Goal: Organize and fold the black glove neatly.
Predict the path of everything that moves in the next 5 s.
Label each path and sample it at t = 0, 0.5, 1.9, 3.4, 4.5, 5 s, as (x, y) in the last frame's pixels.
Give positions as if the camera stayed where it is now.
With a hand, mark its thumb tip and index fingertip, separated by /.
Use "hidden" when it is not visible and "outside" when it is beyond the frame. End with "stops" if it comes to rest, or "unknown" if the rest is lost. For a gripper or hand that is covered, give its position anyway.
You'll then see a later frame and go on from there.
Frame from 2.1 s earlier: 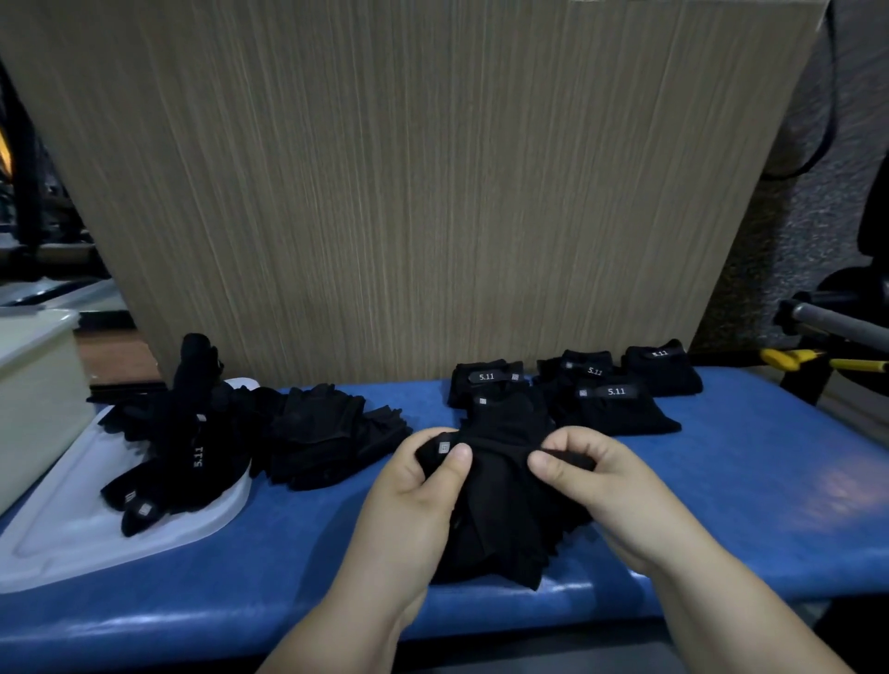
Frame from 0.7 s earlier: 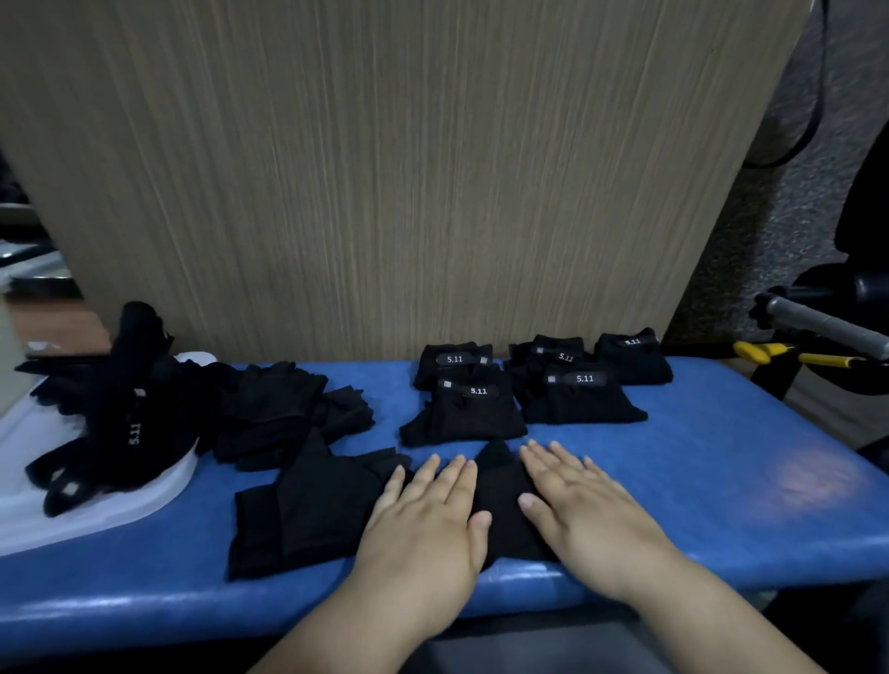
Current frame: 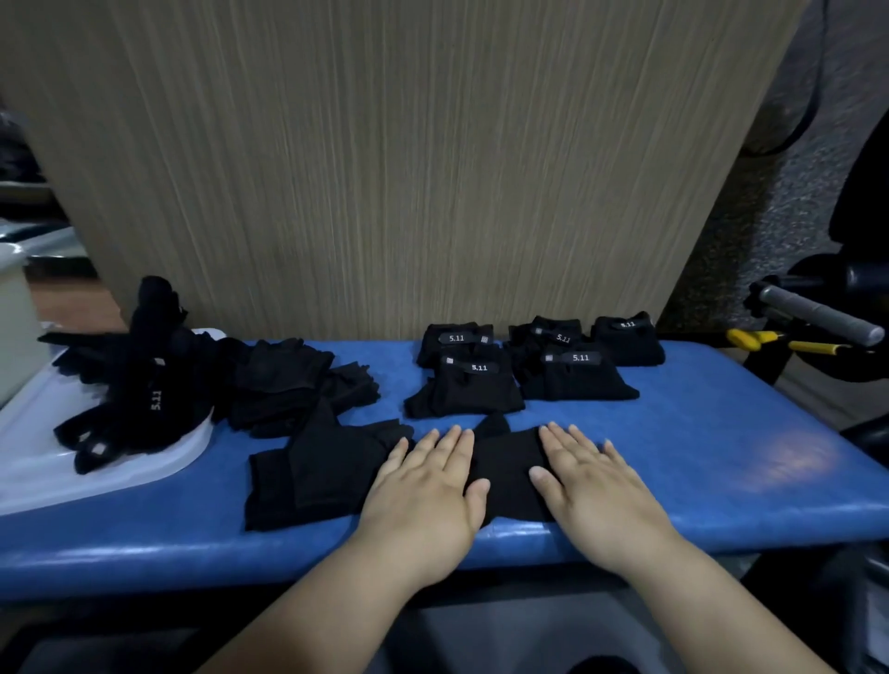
black fingerless glove: (511, 472) (521, 473) (337, 464) (412, 465) (442, 469) (446, 465)
black fingerless glove: (320, 472) (320, 472) hidden (426, 549) (446, 551) (450, 516)
left hand: (483, 471)/(469, 417) (485, 478)/(472, 417) (289, 438)/(285, 411) (381, 465)/(365, 462) (413, 517)/(417, 467) (420, 527)/(425, 485)
right hand: (535, 463)/(544, 419) (538, 442)/(558, 434) (365, 427)/(383, 404) (471, 518)/(431, 496) (459, 547)/(460, 512) (477, 515)/(465, 496)

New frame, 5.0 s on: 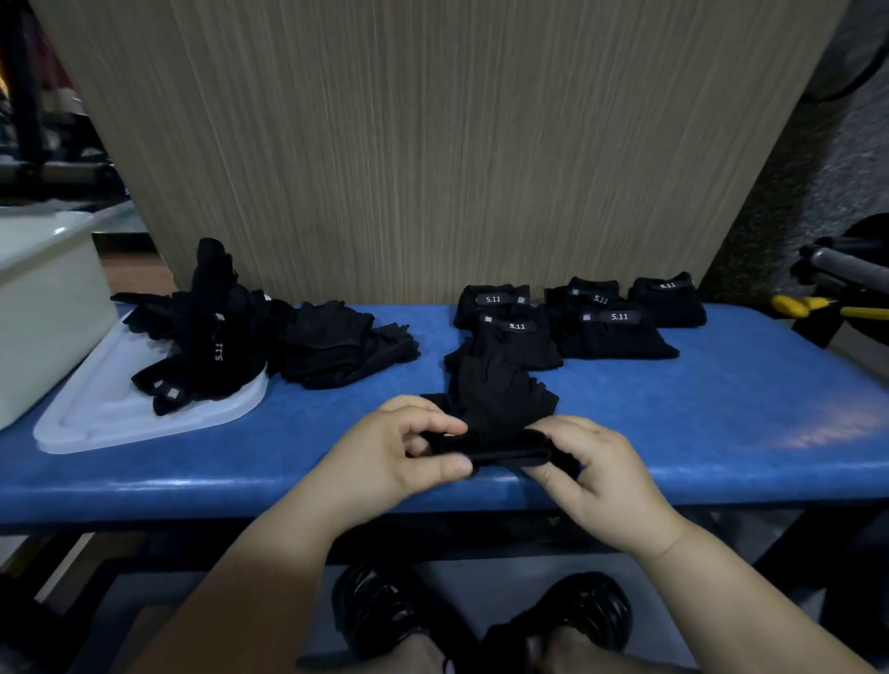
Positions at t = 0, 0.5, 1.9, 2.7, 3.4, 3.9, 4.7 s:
black fingerless glove: (493, 411) (507, 419) (500, 430) (497, 431) (605, 390) (645, 374) (713, 318)
left hand: (470, 465)/(473, 429) (483, 446)/(475, 442) (476, 436)/(472, 379) (465, 403)/(451, 378) (581, 381)/(551, 352) (620, 373)/(598, 341) (693, 303)/(673, 281)
right hand: (523, 457)/(511, 440) (542, 426)/(528, 427) (534, 428)/(517, 374) (511, 415)/(526, 388) (622, 398)/(637, 376) (659, 371)/(667, 341) (718, 306)/(747, 293)

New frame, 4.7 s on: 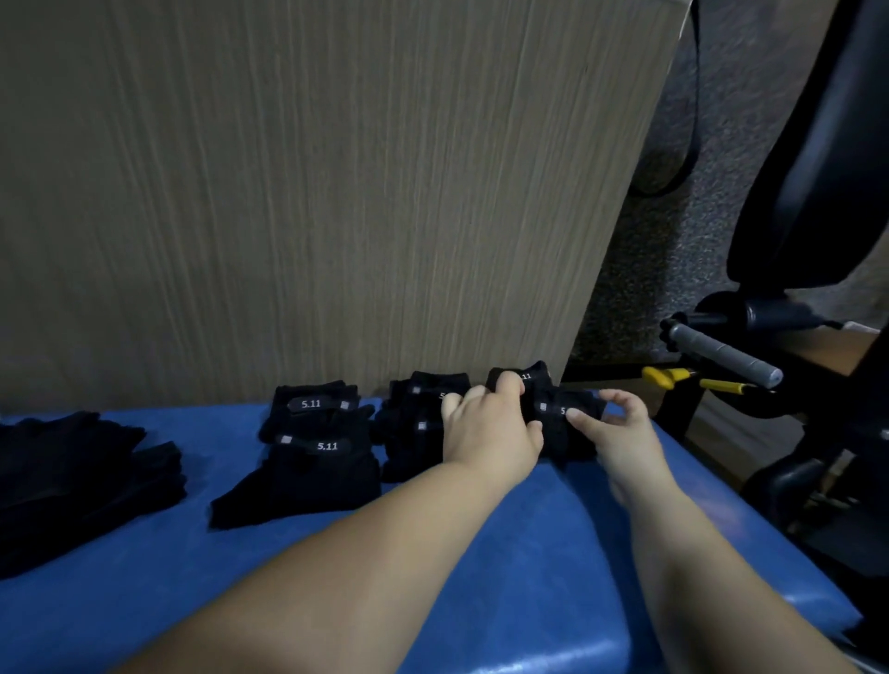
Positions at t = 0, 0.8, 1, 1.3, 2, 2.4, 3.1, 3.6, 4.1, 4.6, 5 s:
black fingerless glove: (563, 425) (553, 436) (553, 438) stops
black fingerless glove: (76, 470) (76, 470) (76, 470) (76, 470) (76, 470) (76, 470) (76, 470) (110, 468) (119, 490) (198, 590) (178, 601)
left hand: (537, 411)/(518, 383) (540, 434)/(514, 405) (537, 436)/(534, 380) (530, 437)/(531, 413) (535, 436)/(533, 398) (485, 441)/(480, 399) (71, 520)/(63, 476) (4, 565)/(35, 494) outside/(18, 497) (11, 653)/(71, 589) outside/(60, 638)
right hand: (569, 408)/(598, 392) (569, 417)/(578, 385) (568, 420)/(577, 385) (556, 421)/(563, 394) (566, 416)/(575, 388) (580, 416)/(582, 409) (174, 508)/(164, 494) (92, 511)/(144, 470) (118, 516)/(102, 488) (174, 646)/(200, 578) (118, 663)/(134, 605)

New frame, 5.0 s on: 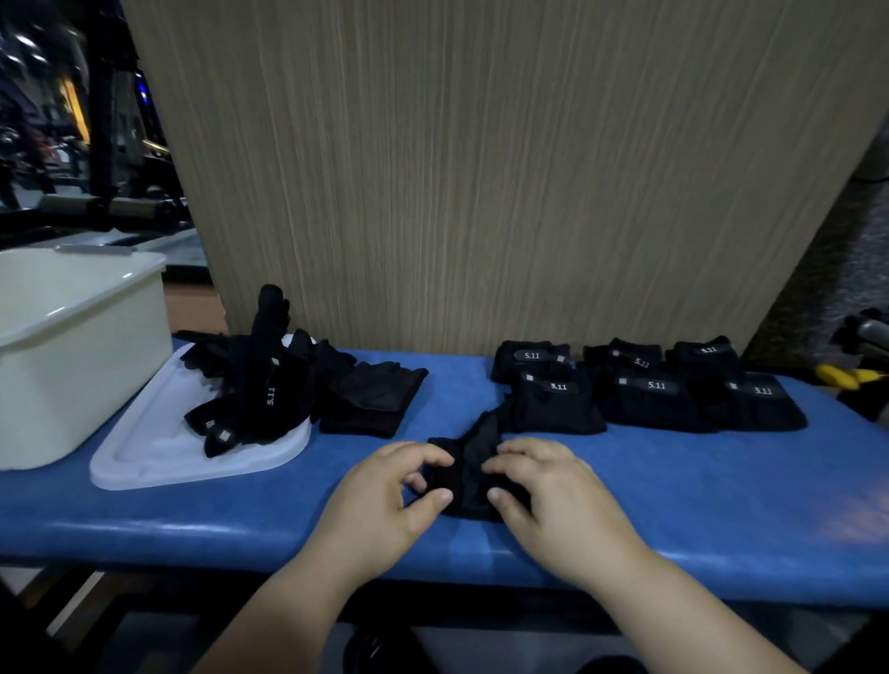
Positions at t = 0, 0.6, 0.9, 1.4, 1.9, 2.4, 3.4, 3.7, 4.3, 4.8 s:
black fingerless glove: (475, 472) (472, 480) (468, 480) (463, 490) (479, 488) (489, 485) (490, 493) (491, 491) (482, 494) (457, 492)
left hand: (448, 495)/(458, 464) (440, 486)/(450, 458) (437, 482)/(441, 449) (436, 481)/(439, 459) (451, 480)/(470, 456) (467, 494)/(491, 469) (479, 494)/(476, 444) (476, 498)/(473, 447) (399, 451)/(397, 418) (378, 447)/(356, 402)
right hand: (487, 486)/(477, 460) (486, 512)/(481, 449) (478, 472)/(475, 443) (470, 484)/(467, 428) (501, 513)/(482, 476) (482, 501)/(491, 471) (497, 500)/(497, 443) (519, 509)/(504, 441) (479, 459)/(480, 417) (381, 397)/(385, 389)

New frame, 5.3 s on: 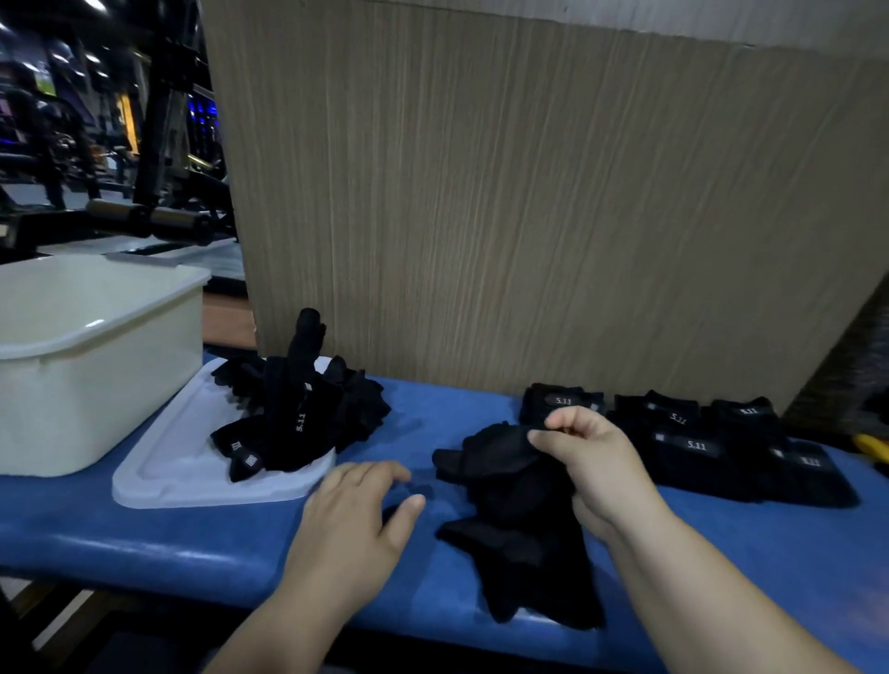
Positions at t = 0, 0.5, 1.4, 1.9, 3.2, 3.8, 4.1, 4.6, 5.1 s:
black fingerless glove: (533, 563) (555, 542) (533, 600) stops
black fingerless glove: (511, 470) (660, 554) (626, 558) (646, 552) (649, 570) (533, 489) (486, 510) (498, 514) (498, 512)
left hand: (420, 499)/(415, 472) (520, 565)/(518, 506) (604, 604)/(601, 535) (606, 609)/(606, 539) (598, 607)/(592, 536) (480, 467)/(505, 478) (468, 491)/(475, 510) (461, 500)/(473, 492) (455, 501)/(466, 492)
right hand: (526, 438)/(544, 428) (690, 574)/(660, 533) (628, 538)/(618, 496) (629, 576)/(599, 503) (645, 575)/(676, 591) (510, 468)/(524, 465) (471, 513)/(481, 498) (526, 527)/(559, 513) (550, 511)/(567, 530)

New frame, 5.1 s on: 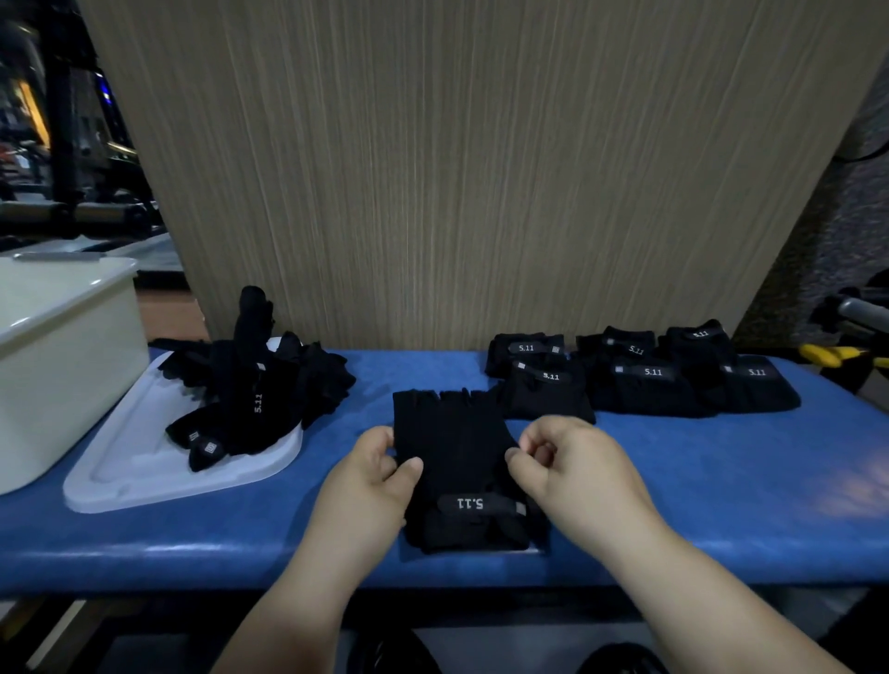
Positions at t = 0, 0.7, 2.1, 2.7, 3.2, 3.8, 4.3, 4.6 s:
black fingerless glove: (469, 536) (464, 527) (481, 502) hidden hidden hidden hidden hidden
black fingerless glove: (456, 459) (456, 458) (470, 464) (487, 476) stops
left hand: (416, 455)/(425, 445) (422, 464)/(420, 441) (457, 525)/(453, 483) (449, 467)/(447, 437) (452, 465)/(468, 406) (456, 492)/(454, 421) (436, 478)/(423, 429) (463, 476)/(425, 447)
right hand: (508, 450)/(526, 465) (495, 463)/(507, 453) (501, 503)/(501, 476) (514, 463)/(516, 470) (494, 450)/(505, 414) (513, 450)/(510, 418) (513, 463)/(520, 453) (523, 463)/(528, 449)

